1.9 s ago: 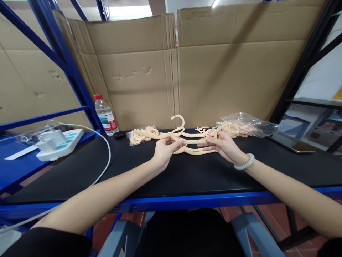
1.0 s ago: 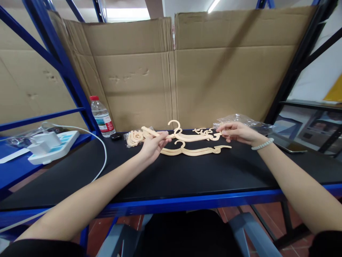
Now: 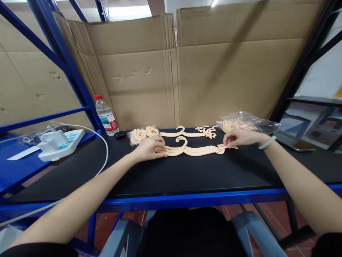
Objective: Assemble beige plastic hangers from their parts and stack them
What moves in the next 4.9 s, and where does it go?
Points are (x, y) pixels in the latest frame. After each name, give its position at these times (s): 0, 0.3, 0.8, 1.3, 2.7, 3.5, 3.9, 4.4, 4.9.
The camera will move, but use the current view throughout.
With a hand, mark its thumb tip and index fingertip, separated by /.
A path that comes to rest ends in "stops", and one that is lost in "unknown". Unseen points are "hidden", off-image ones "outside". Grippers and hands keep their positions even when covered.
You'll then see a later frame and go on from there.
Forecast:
left hand: (167, 155)/(165, 153) (171, 157)/(175, 148) (173, 153)/(178, 147) (166, 145)/(170, 140) (161, 142)/(164, 143) (161, 137)/(164, 136) (168, 137)/(170, 138) (170, 135)/(171, 137) (172, 132)/(172, 133)
right hand: (227, 149)/(227, 147) (220, 150)/(218, 145) (215, 151)/(210, 144) (217, 132)/(218, 133) (218, 132)/(221, 137) (214, 132)/(215, 134) (212, 135)/(214, 135) (214, 137)/(216, 135) (219, 132)/(221, 133)

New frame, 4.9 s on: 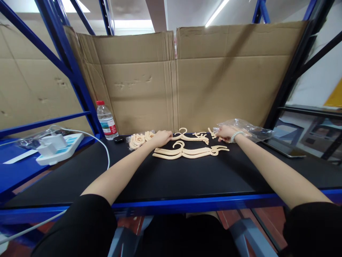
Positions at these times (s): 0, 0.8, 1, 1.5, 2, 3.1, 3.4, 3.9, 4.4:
beige plastic hanger: (182, 136) (186, 127) (186, 127) (187, 118) (170, 135) (172, 139) (173, 140) (173, 139) (170, 137)
curved beige hanger end piece: (212, 133) (212, 120) (204, 126) (209, 124) (196, 139) (208, 140) stops
left hand: (171, 137)/(171, 139) (171, 134)/(172, 133) (173, 136)/(172, 135) (173, 130)/(169, 124) (186, 141)/(185, 141) (187, 145)/(185, 143) (188, 147)/(187, 144) (189, 147)/(187, 145) (187, 144)/(185, 144)
right hand: (216, 138)/(218, 139) (204, 130)/(206, 134) (200, 138)/(203, 141) (200, 133)/(203, 135) (190, 149)/(194, 151) (203, 144)/(206, 146) stops

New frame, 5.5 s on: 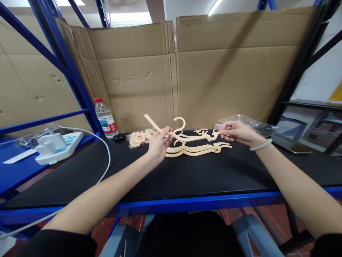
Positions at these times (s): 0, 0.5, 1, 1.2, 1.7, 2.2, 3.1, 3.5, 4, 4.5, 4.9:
beige plastic hanger: (177, 135) (182, 144) (183, 147) stops
curved beige hanger end piece: (218, 133) (222, 139) (223, 144) stops
left hand: (170, 128)/(170, 129) (163, 148)/(160, 144) (166, 159)/(162, 157) (166, 160)/(162, 158) (166, 157)/(163, 155) (165, 148)/(161, 149) (167, 161)/(170, 147) (167, 159)/(170, 147) (168, 159)/(171, 148) (167, 157)/(170, 147) (164, 147)/(166, 143)
right hand: (220, 133)/(222, 133) (225, 142)/(226, 141) (225, 148)/(228, 149) (227, 148)/(229, 149) (227, 147)/(227, 147) (223, 135)/(227, 137) (223, 156)/(213, 144) (223, 152)/(215, 147) (222, 150)/(219, 148) (227, 147)/(220, 146) (231, 138)/(227, 142)

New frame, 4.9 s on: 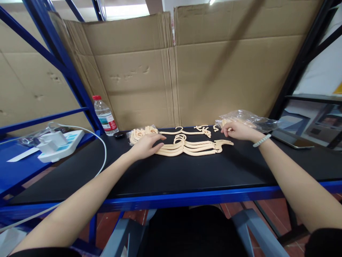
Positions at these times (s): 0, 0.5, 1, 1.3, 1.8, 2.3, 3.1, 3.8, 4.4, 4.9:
beige plastic hanger: (181, 132) (181, 132) (181, 132) (181, 132) (180, 132) (182, 127) (183, 126) (175, 126) (172, 127) (172, 128)
curved beige hanger end piece: hidden hidden hidden (208, 131) (209, 132) (210, 124) (209, 122) (206, 128) (213, 130) (213, 129)
left hand: (164, 144)/(166, 140) (162, 144)/(165, 140) (163, 138)/(166, 136) (167, 136)/(170, 133) (175, 133)/(177, 132) (175, 129)/(179, 128) (176, 131)/(181, 126) (189, 134)/(188, 134) (187, 134)/(184, 132) (187, 134)/(185, 133)
right hand: (231, 134)/(227, 138) (228, 133)/(231, 134) (212, 130)/(212, 130) (205, 133)/(210, 133) (206, 135)/(211, 133) (208, 128)/(214, 128) (198, 134)/(200, 134) (195, 136)/(197, 139) (207, 134)/(212, 134) (206, 135)/(213, 135)

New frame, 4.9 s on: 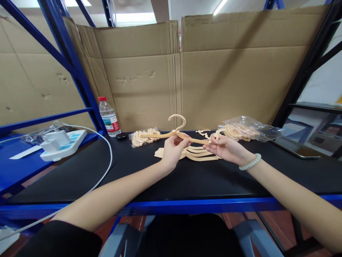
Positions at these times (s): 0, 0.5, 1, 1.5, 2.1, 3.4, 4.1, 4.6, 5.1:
beige plastic hanger: (176, 132) (175, 133) (178, 134) (179, 134) (175, 134) (183, 139) (187, 147) stops
curved beige hanger end piece: (217, 134) (218, 132) (216, 132) (213, 131) (217, 131) (226, 136) (225, 148) stops
left hand: (191, 139)/(189, 138) (190, 139)/(188, 138) (191, 142)/(189, 139) (191, 143)/(189, 140) (189, 141)/(187, 141) (165, 140)/(162, 137) (165, 161)/(160, 158) (173, 163)/(173, 152) (177, 161)/(178, 149)
right hand: (210, 141)/(217, 140) (211, 137)/(215, 140) (208, 140)/(213, 142) (207, 140)/(214, 142) (206, 141)/(213, 142) (229, 136)/(226, 137) (229, 152)/(231, 153) (223, 156)/(214, 142) (221, 162)/(210, 148)

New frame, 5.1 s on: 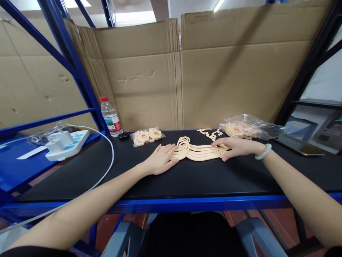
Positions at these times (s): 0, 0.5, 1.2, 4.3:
beige plastic hanger: (186, 157) (189, 151) (190, 148) (190, 148)
beige plastic hanger: (187, 153) (189, 148) stops
beige plastic hanger: (187, 149) (189, 145) stops
beige plastic hanger: (187, 146) (189, 142) (190, 140) (190, 140)
left hand: (178, 160)/(179, 148) (182, 153)/(181, 143) (181, 148)/(181, 137) (171, 143)/(174, 140)
right hand: (222, 160)/(211, 147) (221, 152)/(212, 143) (221, 144)/(215, 138) unknown

